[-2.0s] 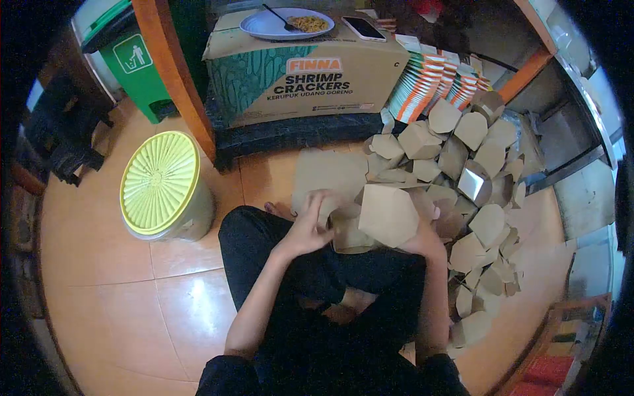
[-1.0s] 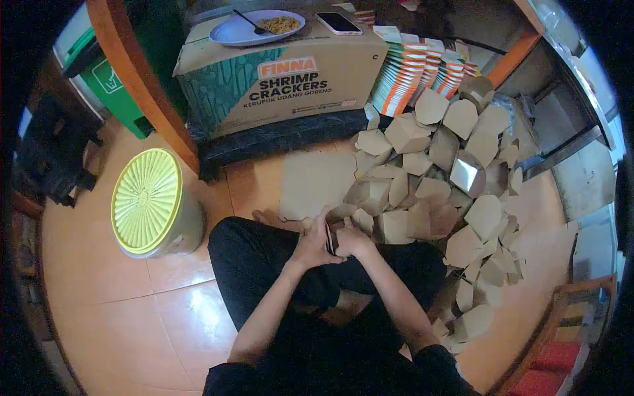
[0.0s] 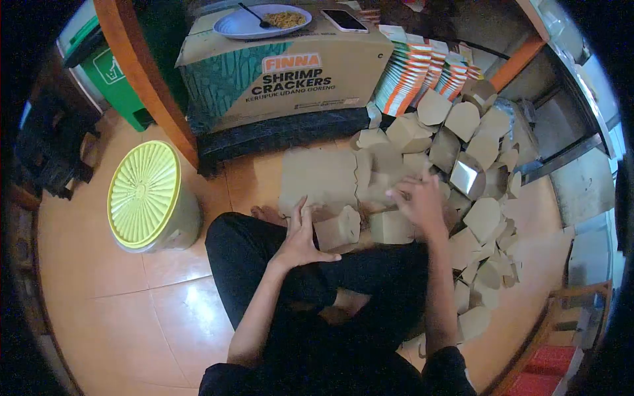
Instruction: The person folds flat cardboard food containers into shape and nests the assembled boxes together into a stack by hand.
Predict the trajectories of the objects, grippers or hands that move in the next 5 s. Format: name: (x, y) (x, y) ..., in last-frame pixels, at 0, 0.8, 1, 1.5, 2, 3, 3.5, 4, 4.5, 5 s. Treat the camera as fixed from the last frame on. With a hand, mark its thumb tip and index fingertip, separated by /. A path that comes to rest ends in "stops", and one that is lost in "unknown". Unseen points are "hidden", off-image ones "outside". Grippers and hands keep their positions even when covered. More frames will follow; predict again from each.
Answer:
stack of nested brown cardboard boxes: (335, 228) (328, 231) (326, 232) (328, 232) (337, 227) (343, 226) (345, 228) (333, 231) (345, 224) (348, 225)
brown cardboard food box: (381, 180) (359, 223) (368, 212) (345, 223) hidden hidden hidden hidden hidden hidden
brown cardboard food box: hidden hidden hidden (399, 182) (399, 182) (399, 182) (398, 174) (360, 224) (356, 220) hidden
left hand: (336, 257)/(311, 198) (351, 261)/(329, 194) (323, 261)/(312, 204) (322, 256)/(311, 218) (335, 256)/(323, 213) (333, 256)/(318, 217) (339, 259)/(324, 224) (335, 255)/(320, 218) (337, 256)/(324, 217) (347, 255)/(337, 216)
right hand: (394, 194)/(395, 188) (355, 250)/(356, 201) (370, 240)/(370, 203) (335, 243)/(329, 218) (330, 245)/(320, 227) (363, 188)/(360, 186) (383, 188)/(388, 154) (353, 248)/(346, 209) (345, 249)/(345, 230) (337, 243)/(336, 227)

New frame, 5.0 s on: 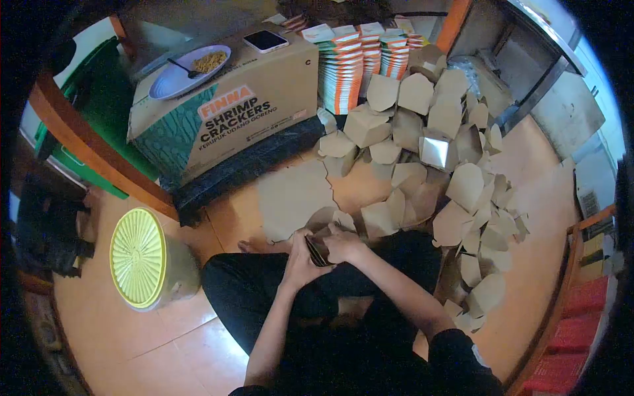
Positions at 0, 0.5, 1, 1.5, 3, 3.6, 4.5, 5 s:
stack of nested brown cardboard boxes: (327, 236) (323, 240) (332, 237) (316, 244) (327, 234) (324, 234) (318, 234) (308, 246)
brown cardboard food box: (378, 220) (378, 220) (383, 210) (342, 230) hidden hidden hidden hidden
brown cardboard food box: hidden hidden hidden (381, 211) (381, 211) (368, 218) (328, 226) (325, 225)
left hand: (333, 265)/(311, 232) (333, 266)/(309, 237) (334, 266)/(309, 236) (333, 264)/(307, 231) (338, 264)/(313, 230) (330, 265)/(303, 234) (328, 265)/(300, 232) (330, 263)/(299, 229)
right hand: (322, 256)/(319, 240) (336, 237)/(332, 233) (391, 228)/(387, 194) (339, 257)/(323, 221) (325, 252)/(319, 239) (376, 210)/(379, 199) (309, 246)/(309, 239) (327, 248)/(318, 217)

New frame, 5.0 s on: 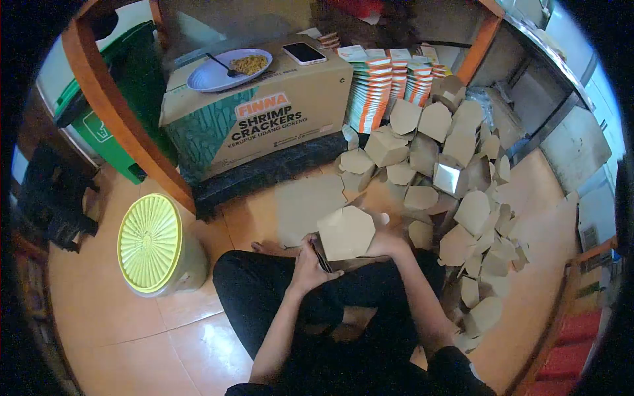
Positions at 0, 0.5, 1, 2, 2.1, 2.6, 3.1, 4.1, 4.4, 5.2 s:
stack of nested brown cardboard boxes: (323, 253) (325, 253) (335, 244) (336, 242) (336, 242) (346, 245) (340, 248) (329, 255) (332, 249) (327, 254)
brown cardboard food box: (473, 212) (473, 212) (473, 212) (473, 212) (473, 212) (473, 213) (383, 248) (356, 235) (347, 241) (349, 243)
left hand: (341, 271)/(316, 236) (339, 272)/(315, 237) (341, 273)/(316, 233) (348, 271)/(324, 239) (349, 272)/(326, 240) (351, 276)/(325, 236) (387, 281)/(363, 215) (340, 271)/(323, 241) stops
right hand: (344, 256)/(337, 226) (336, 262)/(333, 231) (338, 255)/(335, 232) (341, 259)/(330, 244) (339, 258)/(330, 246) (483, 209)/(492, 203) (389, 282)/(391, 270) (352, 262)/(339, 226) (350, 266)/(337, 239) (349, 264)/(335, 238)

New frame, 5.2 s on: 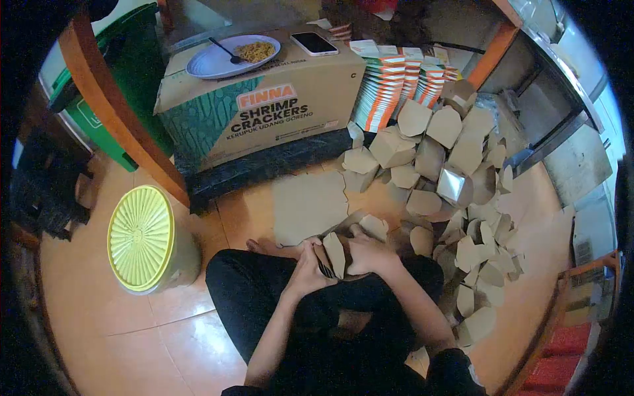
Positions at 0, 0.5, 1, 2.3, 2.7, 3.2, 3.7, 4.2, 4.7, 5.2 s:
stack of nested brown cardboard boxes: (326, 257) (341, 249) (345, 249) (348, 244) (349, 249) (349, 249) (349, 249) (344, 253) (331, 259) (335, 256)
brown cardboard food box: (419, 241) (419, 241) (419, 241) (419, 241) (421, 237) (410, 270) (400, 277) (401, 242) (357, 243) (351, 244)
left hand: (338, 278)/(320, 243) (348, 278)/(325, 236) (348, 277)/(328, 241) (342, 281)/(332, 237) (345, 279)/(333, 234) (368, 309)/(355, 220) (393, 303)/(390, 253) (347, 283)/(334, 232) (346, 277)/(327, 237) (345, 280)/(325, 239)
right hand: (348, 269)/(336, 241) (342, 269)/(344, 251) (346, 273)/(343, 269) (323, 266)/(325, 260) (409, 231)/(410, 220) (452, 256)/(443, 253) (400, 302)/(390, 269) (396, 260)/(391, 221) (347, 272)/(345, 232) (329, 260)/(346, 232)

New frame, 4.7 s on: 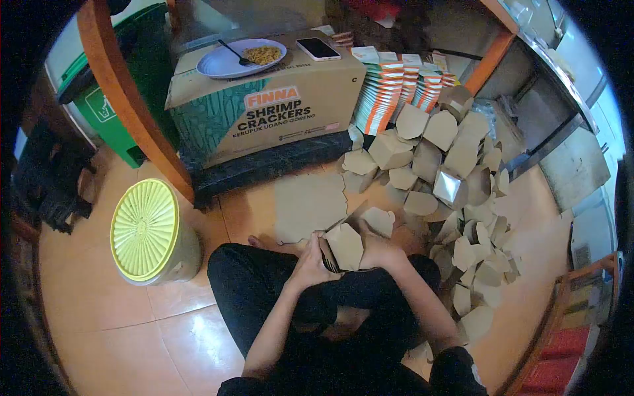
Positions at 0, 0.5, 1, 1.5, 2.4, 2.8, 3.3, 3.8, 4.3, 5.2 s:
stack of nested brown cardboard boxes: (330, 253) (333, 252) (347, 240) (344, 241) (348, 241) (355, 237) (355, 237) (355, 237) (333, 251) (339, 249)
brown cardboard food box: (464, 253) (464, 253) (464, 253) (464, 253) (464, 253) (477, 241) (400, 269) (436, 254) (360, 238) (355, 239)
left hand: (344, 271)/(327, 232) (344, 275)/(325, 235) (349, 273)/(333, 227) (342, 273)/(324, 235) (348, 271)/(327, 237) (370, 281)/(342, 220) (385, 291)/(378, 241) (367, 294)/(354, 237) (344, 273)/(328, 231) (345, 270)/(329, 228)
right hand: (345, 265)/(344, 228) (328, 256)/(345, 230) (328, 264)/(331, 253) (345, 267)/(342, 260) (387, 238)/(391, 225) (493, 247)/(499, 239) (440, 260)/(451, 245) (409, 285)/(407, 249) (363, 267)/(361, 220) (336, 256)/(340, 228)

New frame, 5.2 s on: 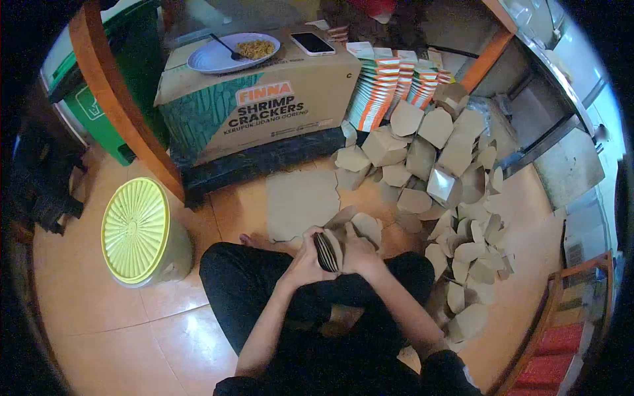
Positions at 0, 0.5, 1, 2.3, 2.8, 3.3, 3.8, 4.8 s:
stack of nested brown cardboard boxes: (333, 247) (344, 237) (345, 237) (357, 241) (357, 241) (357, 241) (328, 248) (345, 224)
brown cardboard food box: hidden hidden hidden (437, 222) (350, 246) (400, 279) (347, 230) hidden
left hand: (339, 269)/(322, 227) (344, 270)/(325, 233) (345, 268)/(321, 235) (412, 265)/(404, 211) (329, 282)/(322, 237) (363, 310)/(359, 263) (336, 268)/(330, 239) (333, 261)/(322, 226)
right hand: (330, 255)/(333, 226) (321, 251)/(325, 239) (338, 256)/(329, 248) (453, 222)/(448, 220) (486, 244)/(467, 231) (389, 300)/(381, 271) (352, 242)/(351, 206) (326, 239)/(330, 233)

